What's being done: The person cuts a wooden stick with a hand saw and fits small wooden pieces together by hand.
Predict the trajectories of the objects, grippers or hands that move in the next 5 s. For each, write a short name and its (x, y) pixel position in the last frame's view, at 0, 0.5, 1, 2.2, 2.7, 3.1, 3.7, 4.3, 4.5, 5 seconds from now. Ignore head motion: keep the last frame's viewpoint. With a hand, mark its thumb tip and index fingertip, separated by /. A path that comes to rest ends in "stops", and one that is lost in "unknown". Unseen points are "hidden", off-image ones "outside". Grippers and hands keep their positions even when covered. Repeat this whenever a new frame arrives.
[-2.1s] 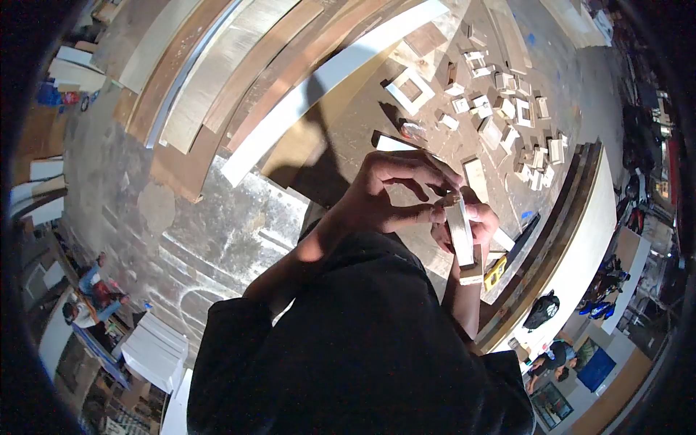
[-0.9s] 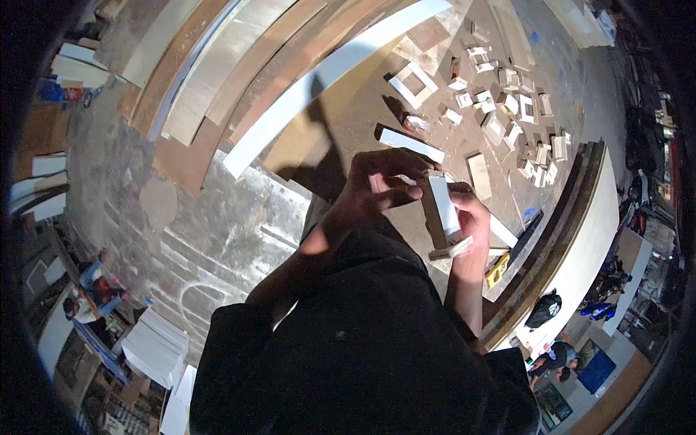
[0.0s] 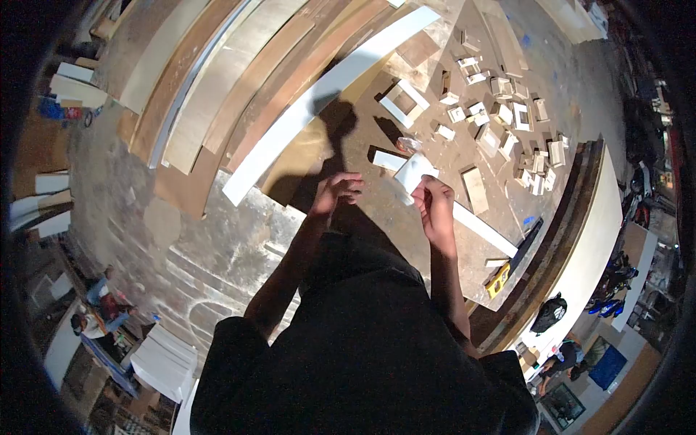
small white-faced wooden assembly: (412, 177) (440, 154) (452, 147) (467, 146) stops
wooden block with reddish-brown and white face: (474, 189) (474, 189) (474, 189) (474, 189) (474, 189) (479, 190) (483, 210) (482, 215) (487, 204) (486, 201)
left hand: (344, 176)/(357, 175) (357, 192)/(358, 190) (367, 195)/(362, 188) (354, 200)/(349, 194) (393, 200)/(391, 195) (440, 224)/(442, 216) (462, 234)/(459, 224) (408, 203)/(407, 202) (413, 201)/(420, 184) (385, 183)/(387, 159)
right hand: (424, 179)/(417, 178) (450, 163)/(444, 161) (466, 160)/(460, 158) (476, 154)/(470, 153) (454, 219)/(467, 210) (467, 221)/(484, 207) (508, 217)/(484, 218) (491, 229)/(484, 225) (493, 216)/(487, 214) (481, 227)/(498, 219)

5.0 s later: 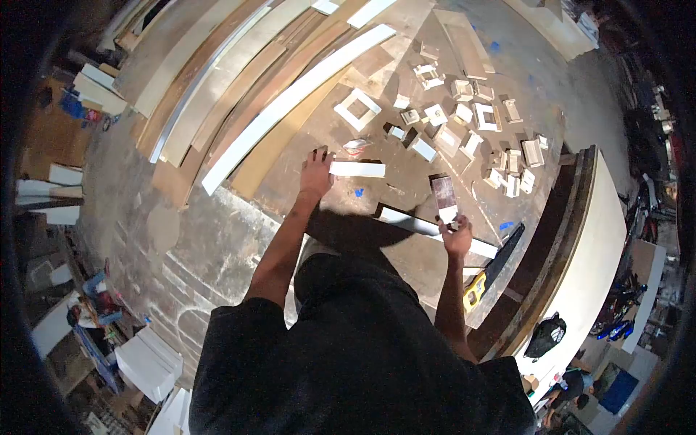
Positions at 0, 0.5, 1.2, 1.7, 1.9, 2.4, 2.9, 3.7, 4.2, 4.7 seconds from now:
stack of short white wooden strips: (352, 169) (328, 180) (358, 186) (375, 232) (380, 242) (376, 254) (365, 247) (384, 225) (385, 247) (385, 257)
left hand: (330, 175)/(330, 153) (306, 185)/(306, 180) (327, 204)/(323, 185) (373, 223)/(375, 230) (382, 235)/(386, 237) (376, 248)/(384, 246) (368, 238)/(376, 234) (385, 226)/(389, 223) (389, 248)/(396, 257) (394, 265)/(394, 262)
right hand: (438, 224)/(459, 216) (421, 238)/(430, 221) (384, 180)/(375, 187) (397, 210)/(387, 217) (407, 222)/(397, 230) (404, 246)/(398, 242) (397, 231)/(391, 232) (401, 234)/(402, 224) (429, 253)/(432, 241) (426, 264)/(431, 237)

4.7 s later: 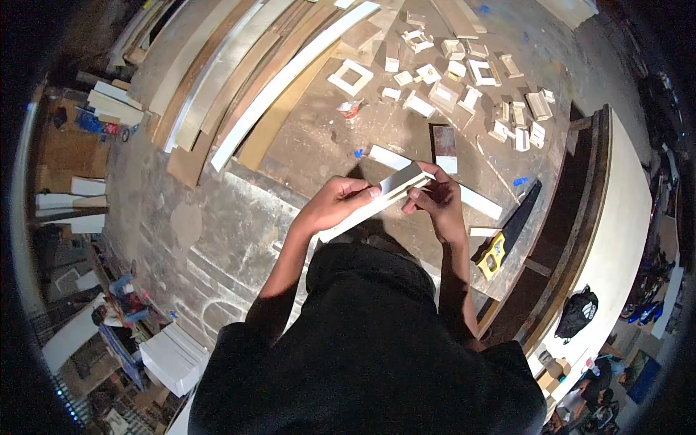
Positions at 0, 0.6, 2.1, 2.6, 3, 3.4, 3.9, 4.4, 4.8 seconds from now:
stack of short white wooden strips: (376, 200) (366, 189) (347, 161) (375, 162) (411, 190) (479, 222) (474, 214) (448, 217) (469, 233)
hand saw with yellow handle: (508, 232) (508, 232) (508, 232) (514, 222) (513, 225) (518, 231) (530, 264) (538, 254) (536, 291)
thin pale wooden stick: (484, 232) (484, 232) (484, 232) (484, 232) (484, 232) (484, 232) (479, 218) (410, 192) (410, 192)
left hand: (374, 194)/(377, 195) (362, 183)/(359, 183) (342, 162)/(341, 163) (378, 169)/(370, 164) (412, 193)/(404, 190) (480, 239)/(472, 216) (471, 222)/(472, 209) (452, 211)/(444, 213) (477, 229)/(466, 222)
right hand: (410, 191)/(414, 164) (402, 179)/(399, 182) (433, 181)/(435, 178) (480, 252)/(488, 251) (481, 266)/(491, 256) (498, 270)/(505, 268) (512, 291)/(515, 290) (522, 284)/(521, 287) (520, 312)/(518, 312)

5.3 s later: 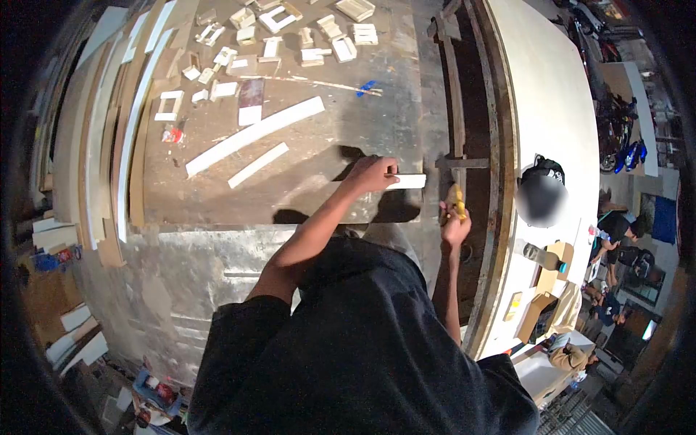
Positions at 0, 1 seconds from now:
stack of short white wooden strips: (391, 182) (428, 173)
hand saw with yellow handle: (458, 190) (469, 161)
left hand: (398, 181)/(391, 174) (427, 164)/(426, 150)
right hand: (452, 208)/(450, 204) (442, 171)/(448, 175)

